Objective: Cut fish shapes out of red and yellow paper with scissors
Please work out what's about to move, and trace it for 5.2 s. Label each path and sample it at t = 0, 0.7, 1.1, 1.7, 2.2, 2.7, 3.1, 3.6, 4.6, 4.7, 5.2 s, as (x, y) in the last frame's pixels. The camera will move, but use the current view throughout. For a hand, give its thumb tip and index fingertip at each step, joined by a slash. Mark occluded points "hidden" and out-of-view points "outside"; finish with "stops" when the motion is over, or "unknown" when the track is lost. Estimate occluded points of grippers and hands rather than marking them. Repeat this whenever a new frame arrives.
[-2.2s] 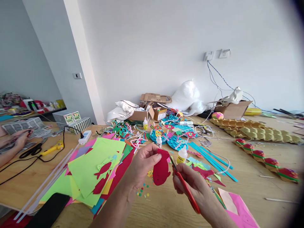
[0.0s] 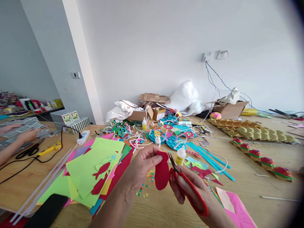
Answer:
red paper fish: (162, 170) (163, 170) (164, 171) (163, 173) (164, 174) (164, 174) (163, 174) (163, 176) stops
left hand: (165, 156)/(162, 157) (164, 156)/(163, 157) (166, 157)/(164, 160) (164, 156)/(164, 161) (165, 156)/(164, 161) (166, 156)/(164, 162) (165, 156)/(164, 162) (165, 156)/(164, 164) stops

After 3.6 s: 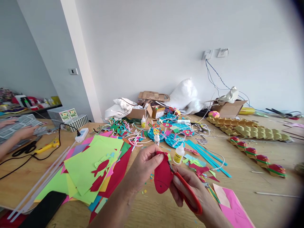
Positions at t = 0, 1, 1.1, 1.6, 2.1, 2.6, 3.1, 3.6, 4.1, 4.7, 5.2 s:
red paper fish: (163, 173) (163, 173) (163, 173) (162, 174) (160, 175) (159, 176) (158, 177) (159, 178) (156, 180) (154, 184) (153, 187)
red-handled scissors: (182, 181) (182, 182) (182, 182) (182, 183) (181, 183) (182, 185) (182, 185) (184, 185) (186, 189) (187, 191) (189, 194)
left hand: (165, 154)/(164, 161) (165, 155)/(164, 161) (165, 155)/(164, 161) (164, 156)/(162, 162) (164, 157)/(161, 163) (165, 158)/(162, 164) (165, 160)/(162, 165) (166, 160)/(163, 166) (165, 164)/(160, 168) (163, 171)/(159, 174) (163, 177)/(158, 179)
right hand: (170, 174)/(171, 187) (169, 174)/(171, 187) (170, 174)/(171, 187) (171, 174)/(172, 188) (169, 176)/(171, 187) (170, 176)/(173, 189) (170, 177)/(172, 188) (170, 176)/(173, 189) (172, 181)/(177, 191) (172, 186)/(184, 195) (174, 190)/(187, 199)

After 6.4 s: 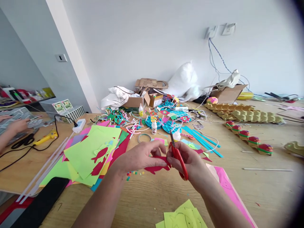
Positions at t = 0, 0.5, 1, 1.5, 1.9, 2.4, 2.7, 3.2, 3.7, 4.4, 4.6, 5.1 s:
red paper fish: (157, 165) (165, 144) (144, 133) (144, 132) (146, 134) (147, 136) stops
red-handled scissors: (177, 155) (191, 147) (173, 166) (170, 164) (171, 164) (173, 164) stops
left hand: (168, 163)/(165, 157) (173, 146)/(170, 153) (151, 133)/(152, 141) (151, 133)/(153, 140) (153, 135)/(154, 142) (154, 137)/(156, 144) (155, 137)/(157, 143) (156, 137)/(157, 142) (155, 137)/(156, 143) (156, 136)/(158, 142) stops
right hand: (163, 160)/(170, 154) (177, 143)/(183, 143) (163, 157)/(166, 173) (159, 155)/(163, 172) (161, 155)/(165, 171) (161, 154)/(165, 168) (161, 153)/(165, 168) (161, 153)/(165, 167) (162, 155)/(166, 168) stops

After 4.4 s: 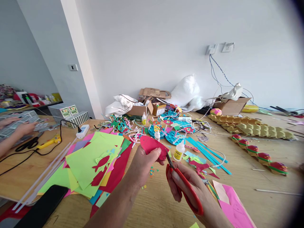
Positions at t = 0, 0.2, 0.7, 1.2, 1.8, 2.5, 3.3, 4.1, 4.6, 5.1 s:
left hand: (162, 148)/(164, 154) (162, 148)/(164, 155) (162, 149)/(163, 157) (161, 148)/(162, 153) (161, 148)/(162, 153) (161, 149)/(162, 152) (161, 151)/(161, 157) (158, 146)/(157, 150) stops

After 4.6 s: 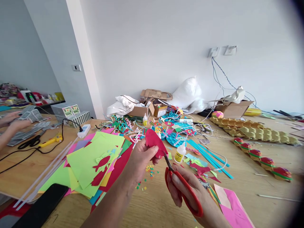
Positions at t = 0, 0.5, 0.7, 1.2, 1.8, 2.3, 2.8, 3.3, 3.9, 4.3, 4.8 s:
red paper fish: (155, 143) (155, 143) (157, 144) (161, 148) (161, 149) (160, 149) (160, 149) (160, 150) (160, 151) stops
left hand: (160, 146)/(158, 149) (160, 146)/(159, 149) (162, 148)/(160, 150) (165, 150)/(164, 153) (165, 151)/(165, 156) (165, 152)/(164, 156) (163, 148)/(163, 155) (163, 151)/(163, 157) (162, 149)/(163, 156) (163, 150)/(163, 156) (158, 145)/(155, 148)
right hand: (168, 172)/(172, 189) (167, 171)/(172, 187) (167, 170)/(171, 185) (168, 169)/(170, 182) (169, 169)/(171, 182) (170, 168)/(171, 182) (167, 169)/(170, 183) (166, 170)/(169, 183) (165, 170)/(171, 182) (165, 171)/(172, 184) (162, 172)/(170, 182)

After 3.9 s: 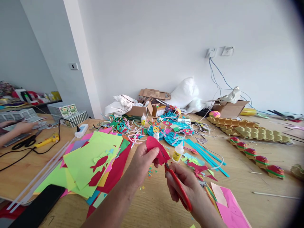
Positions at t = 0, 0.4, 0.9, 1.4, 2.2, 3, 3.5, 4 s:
red paper fish: (158, 151) (158, 151) (157, 152) (162, 155) (165, 158) (165, 158) (167, 159) (167, 159)
left hand: (160, 149)/(161, 156) (161, 149)/(161, 156) (156, 144)/(153, 148) (165, 149)/(161, 145) (166, 151)/(163, 153) (164, 151)/(162, 155) (166, 152)/(164, 158) (167, 152)/(164, 158)
right hand: (163, 170)/(169, 181) (163, 170)/(169, 183) (159, 171)/(168, 182) (169, 165)/(170, 178) (167, 166)/(169, 180) (166, 169)/(167, 182) (166, 170)/(168, 187) (167, 169)/(169, 189)

